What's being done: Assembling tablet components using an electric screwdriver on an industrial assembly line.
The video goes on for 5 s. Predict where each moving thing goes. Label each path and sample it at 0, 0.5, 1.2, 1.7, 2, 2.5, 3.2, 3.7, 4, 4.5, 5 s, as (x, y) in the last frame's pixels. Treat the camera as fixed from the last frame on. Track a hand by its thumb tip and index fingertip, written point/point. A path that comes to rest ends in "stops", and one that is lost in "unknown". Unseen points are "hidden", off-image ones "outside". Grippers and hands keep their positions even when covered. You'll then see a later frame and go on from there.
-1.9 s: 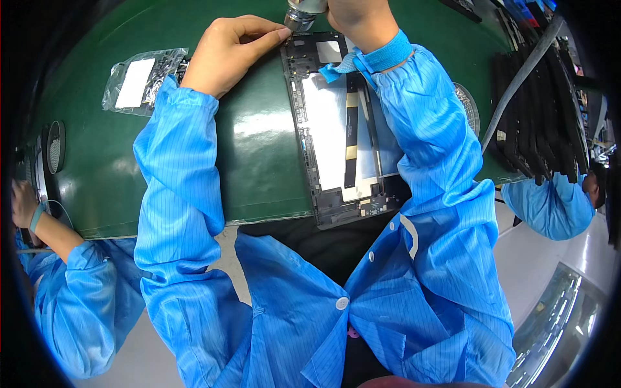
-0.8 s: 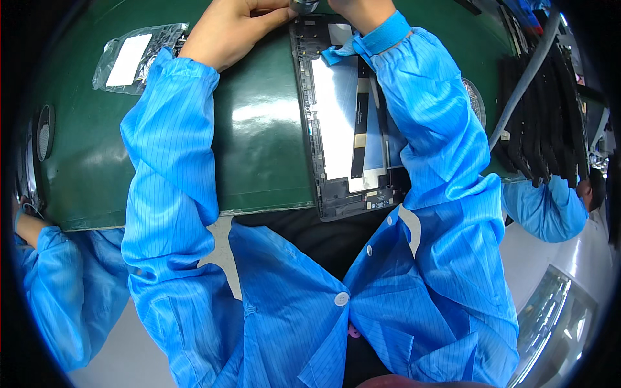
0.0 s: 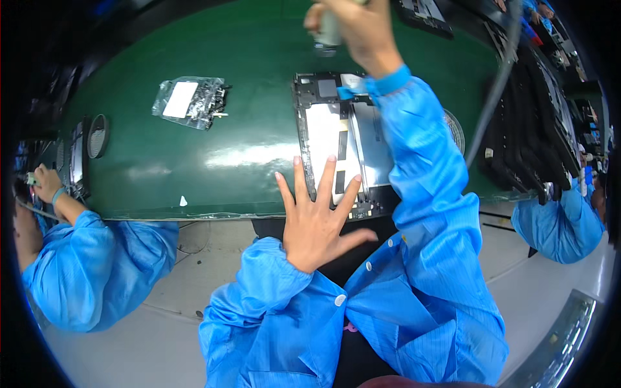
electric screwdriver: (330, 24) (508, 56) (511, 82) (518, 83) (502, 74) (502, 77) (500, 76) (499, 67) (494, 82) (486, 86) (504, 76)
open tablet assembly: (342, 144) (314, 16) outside stops
open tablet assembly: hidden outside (411, 12) (377, 89) (358, 146) (363, 148) stops
clear plastic bag with label: (189, 101) (189, 101) (189, 101) (189, 101) (189, 101) (192, 98) (156, 98) (157, 86) hidden hidden hidden
bunch of small black flex parts: (206, 102) (206, 102) (206, 102) (206, 102) (206, 102) (208, 98) (226, 102) stops
left hand: (363, 233)/(355, 176) (304, 61)/(292, 35) (408, 19)/(380, 9) (329, 80)/(310, 60) (323, 153)/(300, 121) (173, 89)/(155, 94) (130, 99)/(122, 89) (137, 81)/(129, 66) unknown
right hand: outside (486, 41)/(477, 26) (493, 67)/(491, 57) (493, 63)/(488, 49) (484, 61)/(477, 46) (483, 63)/(475, 49) (483, 64)/(472, 51) (478, 55)/(470, 43) (475, 71)/(473, 57) (464, 74)/(464, 61) (480, 63)/(473, 46)

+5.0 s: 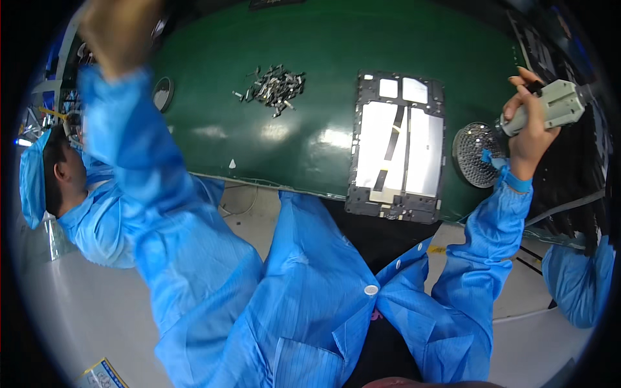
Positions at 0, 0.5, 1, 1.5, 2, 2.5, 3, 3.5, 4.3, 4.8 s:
electric screwdriver: (548, 108) (554, 111) (506, 134) (475, 137) (474, 139) (473, 137) (484, 134) (453, 97) (366, 59) (360, 74)
small black flex part: hidden (237, 92) (370, 57) (335, 42) (341, 38) (336, 37) (346, 53) (366, 72) stops
left hand: outside (230, 98)/(230, 95) (363, 52)/(363, 50) (332, 44)/(332, 37) (335, 44)/(334, 35) (328, 47)/(324, 35) (335, 57)/(335, 47) (351, 72)/(353, 69) stops
right hand: (524, 89)/(521, 69) (529, 91)/(528, 74) (503, 104)/(495, 93) (479, 102)/(463, 97) (486, 102)/(473, 96) (481, 98)/(471, 87) (483, 103)/(475, 90) (455, 46)/(437, 38) (353, 12)/(345, 15) (352, 11)/(343, 22)

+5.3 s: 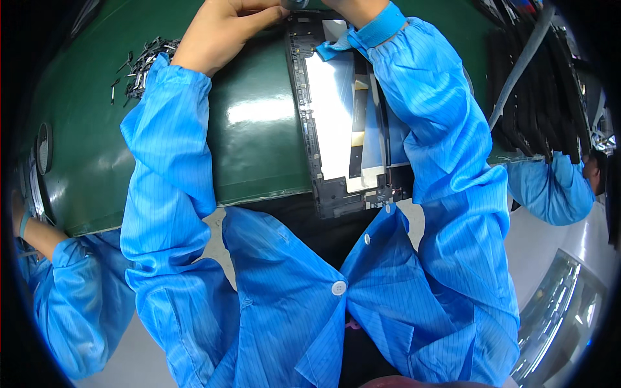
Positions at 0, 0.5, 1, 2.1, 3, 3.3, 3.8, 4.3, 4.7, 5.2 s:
electric screwdriver: (296, 3) outside outside (520, 36) (523, 38) (519, 39) (495, 67) (472, 72) stops
open tablet assembly: (349, 114) (349, 114) (323, 48) outside hidden hidden hidden hidden hidden hidden
open tablet assembly: hidden hidden hidden outside (353, 110) stops
small black flex part: hidden hidden hidden hidden (118, 71) (124, 74) outside outside outside outside
left hand: (269, 14)/(269, 12) outside (338, 139)/(313, 72) outside (271, 120)/(249, 99) (115, 81)/(110, 79) outside outside outside outside

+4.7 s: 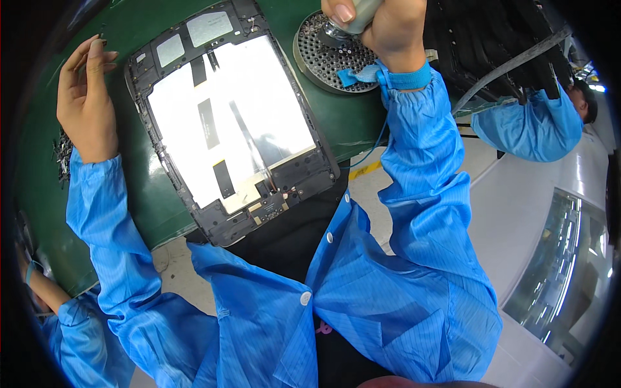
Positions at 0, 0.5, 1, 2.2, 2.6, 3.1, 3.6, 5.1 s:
electric screwdriver: (355, 16) (348, 15) (363, 3) (126, 29) (130, 35) (134, 40) outside (123, 4)
small black flex part: (101, 39) (105, 34) (111, 33) (159, 48) (159, 43) (155, 44) hidden hidden
left hand: (98, 49)/(99, 38) (96, 49)/(95, 37) (100, 49)/(101, 35) (156, 48)/(157, 40) (151, 50)/(158, 41) (152, 49)/(156, 40) (159, 41)/(138, 23) (149, 48)/(149, 36)

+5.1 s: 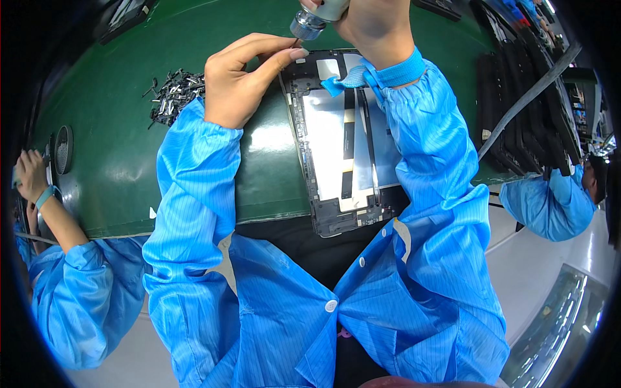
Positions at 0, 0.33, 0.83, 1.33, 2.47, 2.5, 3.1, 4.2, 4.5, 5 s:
electric screwdriver: (320, 14) (323, 14) (326, 14) (323, 13) (298, 34) (298, 35) (294, 47) (295, 47) (301, 34) (328, 3)
left hand: (291, 54)/(293, 43) (301, 59)/(297, 43) (301, 56)/(297, 44) (298, 52)/(297, 38) (270, 42)/(271, 34) (270, 42)/(271, 36) (284, 51)/(281, 49) (281, 51)/(280, 52) (277, 49)/(281, 35) (300, 58)/(291, 40)

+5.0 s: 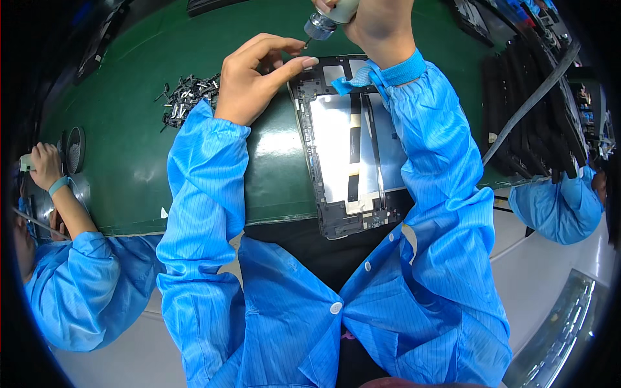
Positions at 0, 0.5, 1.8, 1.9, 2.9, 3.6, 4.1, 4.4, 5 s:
electric screwdriver: (333, 14) (327, 18) (324, 21) (325, 21) (321, 22) (309, 39) (301, 50) (309, 36) outside
left hand: (309, 66)/(300, 48) (304, 56)/(302, 46) (296, 59)/(297, 49) (295, 58)/(297, 48) (268, 35)/(273, 28) (292, 55)/(294, 52) (289, 56)/(293, 58) (289, 52)/(291, 47) (307, 59)/(299, 48)

